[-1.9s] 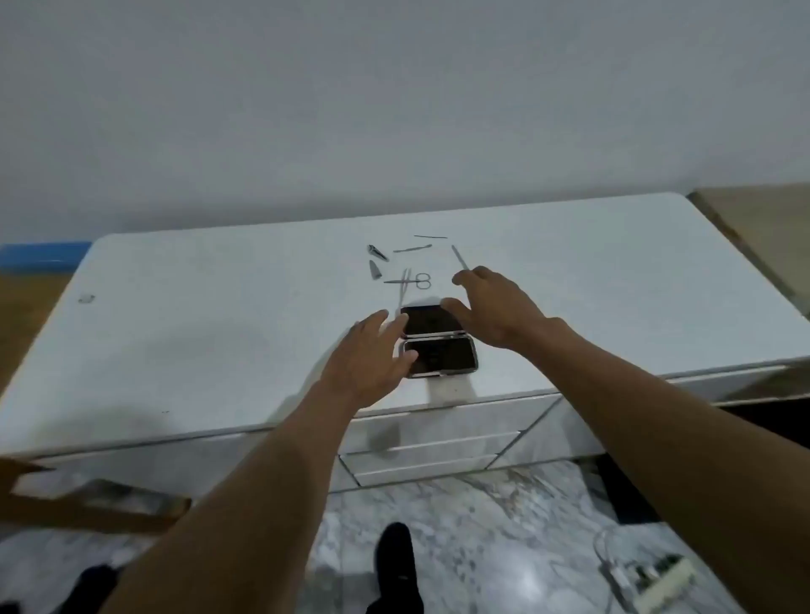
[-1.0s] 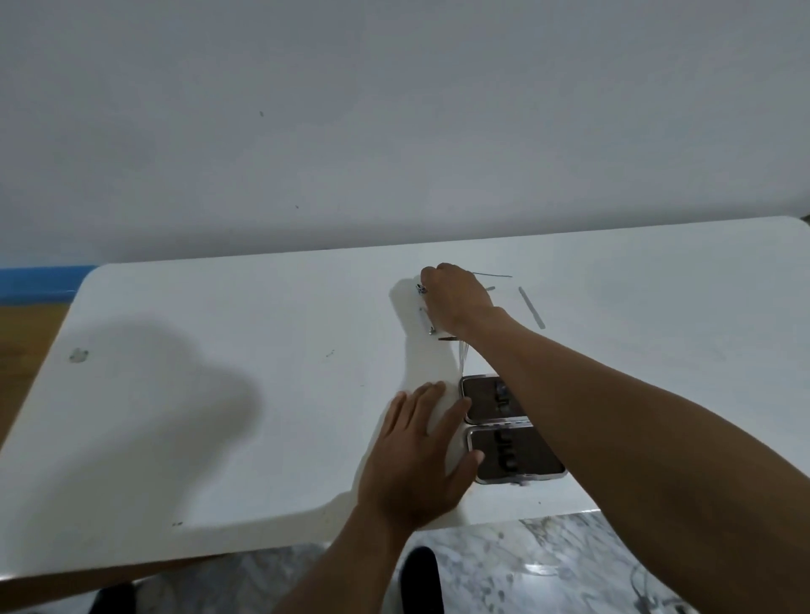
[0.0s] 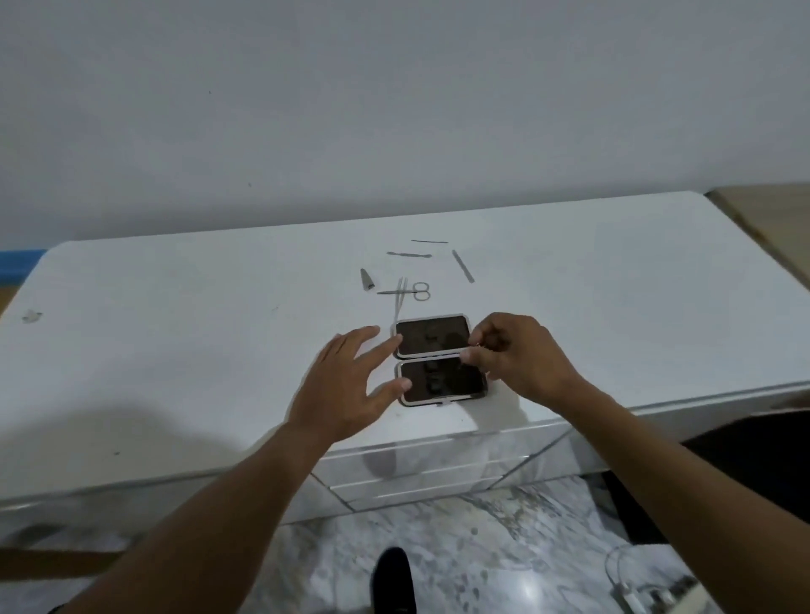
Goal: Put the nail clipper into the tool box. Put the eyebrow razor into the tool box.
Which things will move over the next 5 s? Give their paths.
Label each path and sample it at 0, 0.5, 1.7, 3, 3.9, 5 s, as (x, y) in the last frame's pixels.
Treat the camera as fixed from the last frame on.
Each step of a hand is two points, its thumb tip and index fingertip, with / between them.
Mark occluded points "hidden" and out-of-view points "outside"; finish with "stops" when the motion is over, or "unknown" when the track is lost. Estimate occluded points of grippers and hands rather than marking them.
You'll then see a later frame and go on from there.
large silver nail clipper: (426, 304) (466, 378) (435, 388) stops
small slanted silver clipper (cuticle nipper): (367, 279) (367, 279) (367, 279) (395, 300) (460, 363) (428, 366)
right hand: (461, 355)/(474, 350) (471, 381)/(463, 366) (457, 387)/(443, 377) (406, 309)/(405, 299) (470, 370)/(466, 358) (448, 365)/(437, 356)

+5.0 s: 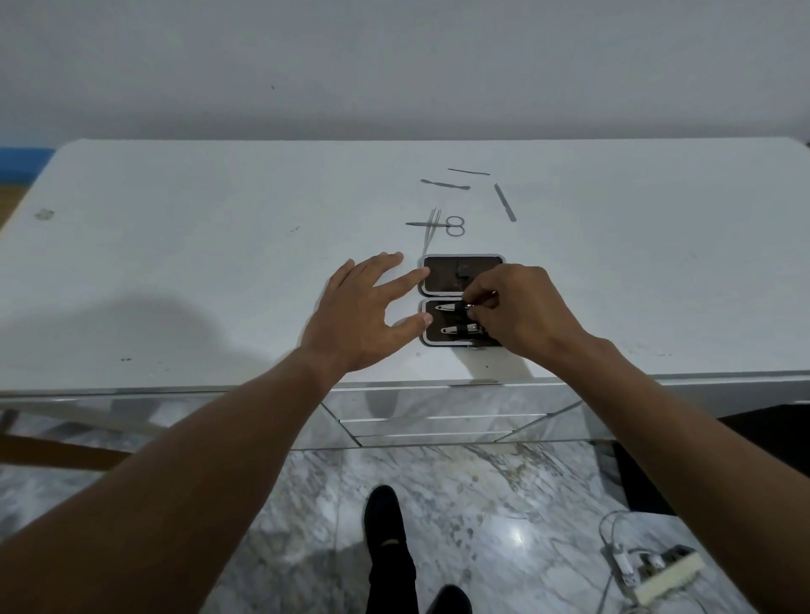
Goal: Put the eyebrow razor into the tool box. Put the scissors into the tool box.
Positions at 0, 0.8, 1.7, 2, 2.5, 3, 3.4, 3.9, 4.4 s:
small silver scissors: (440, 225) (441, 222) (475, 272) (488, 305) (505, 316) (479, 318) (467, 319) stops
right hand: (477, 306)/(466, 296) (461, 216)/(458, 218) (506, 275)/(513, 282) (517, 306)/(521, 311) (534, 311)/(544, 314) (510, 308)/(516, 308) (494, 304)/(499, 310) (497, 301)/(501, 311) (490, 294)/(488, 303)

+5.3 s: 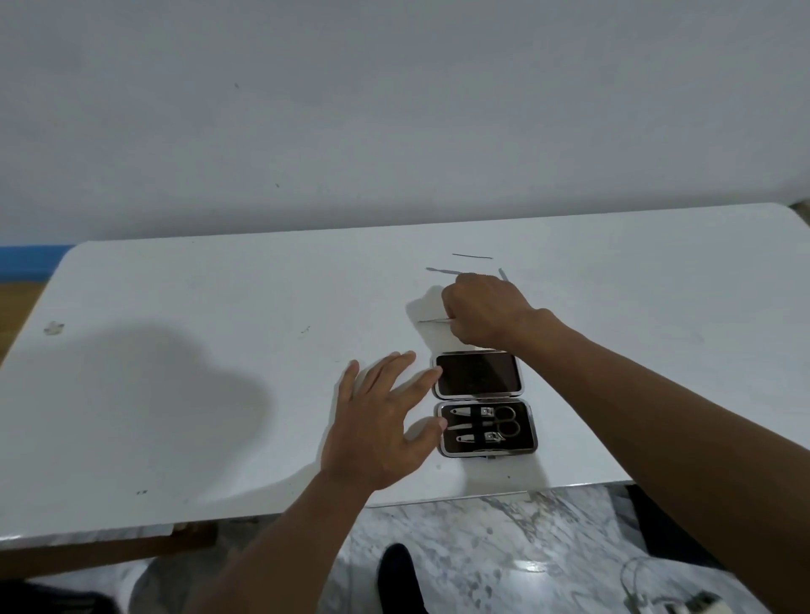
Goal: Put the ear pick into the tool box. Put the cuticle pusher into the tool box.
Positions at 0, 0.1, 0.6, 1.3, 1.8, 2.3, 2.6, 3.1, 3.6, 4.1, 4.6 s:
silver tweezers: (439, 322) (443, 324) (486, 363) (504, 374) (482, 374) stops
flat metal blade (eyebrow razor): (504, 275) (504, 275) (504, 275) (504, 275) (504, 275) (504, 275) (504, 275) (504, 275) (504, 275) (504, 275) (512, 299)
right hand: (466, 312)/(458, 308) (470, 314)/(463, 310) (518, 358)/(513, 359) (542, 371)/(529, 370) (516, 369)/(510, 373) (502, 372)/(493, 373) (501, 370)/(492, 373) (495, 372)/(488, 370) (510, 313)/(512, 317) (524, 279)/(522, 274) (517, 282)/(521, 271)

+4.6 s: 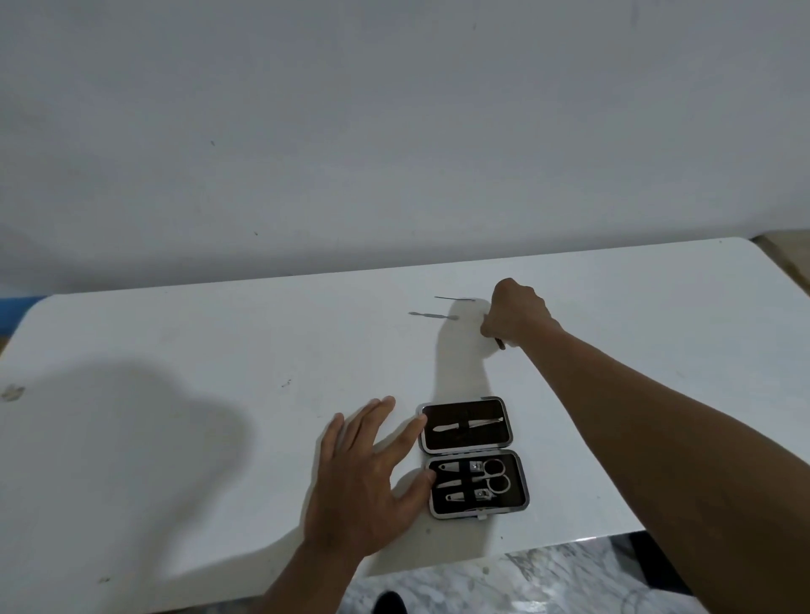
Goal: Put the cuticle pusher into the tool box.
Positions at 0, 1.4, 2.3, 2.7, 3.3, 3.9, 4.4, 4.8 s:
flat metal blade (eyebrow razor): (496, 338) (491, 337) (486, 350) (469, 346) (472, 350) (475, 355) (478, 377) (498, 428)
right hand: (500, 327)/(503, 317) (491, 323)/(491, 315) (473, 339)/(491, 329) (461, 332)/(470, 326) (457, 327)/(451, 319) (443, 326)/(459, 325) (496, 361)/(498, 361) (525, 421)/(535, 427)

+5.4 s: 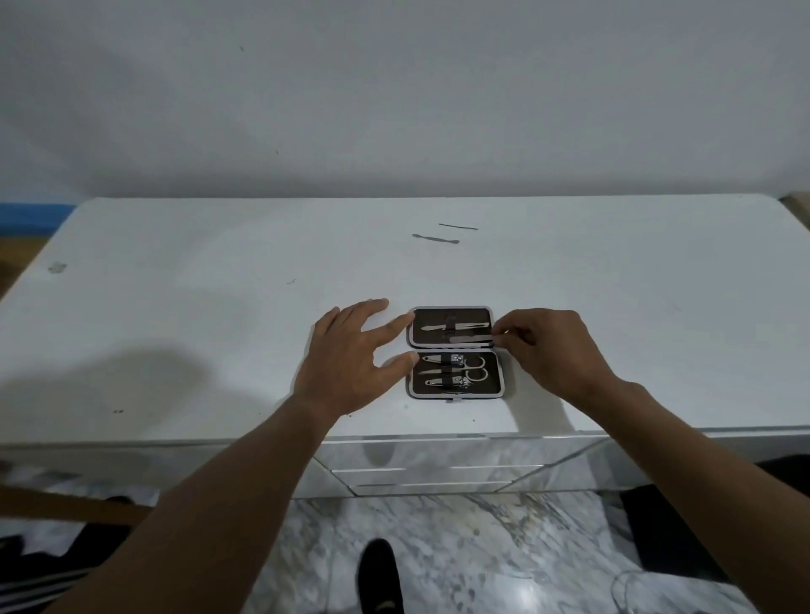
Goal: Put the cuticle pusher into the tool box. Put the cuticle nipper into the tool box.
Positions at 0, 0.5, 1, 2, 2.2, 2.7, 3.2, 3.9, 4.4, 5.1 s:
flat metal blade (eyebrow razor): (473, 338) (478, 338) (478, 336) (449, 336) stops
double-ended metal cuticle pusher: (435, 239) (435, 239) (435, 239) (435, 239) (435, 239) (435, 239) (435, 239) (425, 237) (425, 232) (475, 259)
right hand: (501, 333)/(493, 337) (506, 331)/(498, 337) (503, 329)/(492, 334) (484, 330)/(463, 335) (482, 329)/(462, 334) (479, 329)/(464, 333) (464, 286)/(461, 292) (446, 235)/(439, 238) (443, 239)/(439, 232) (493, 263)/(483, 267)

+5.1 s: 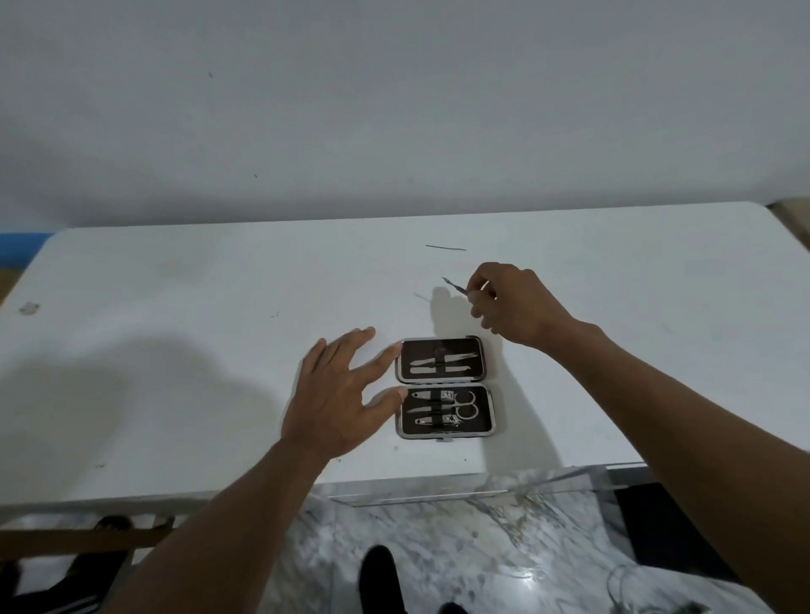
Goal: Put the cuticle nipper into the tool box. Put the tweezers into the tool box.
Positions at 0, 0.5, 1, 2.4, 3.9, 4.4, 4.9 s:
double-ended metal cuticle pusher: (462, 290) (454, 316) (464, 342) (446, 348) (437, 344) stops
right hand: (481, 294)/(471, 298) (469, 325)/(464, 332) (494, 330)/(482, 338) (481, 339)/(470, 349) (457, 245)/(454, 249) (447, 245)/(453, 233) (446, 258)/(454, 258)

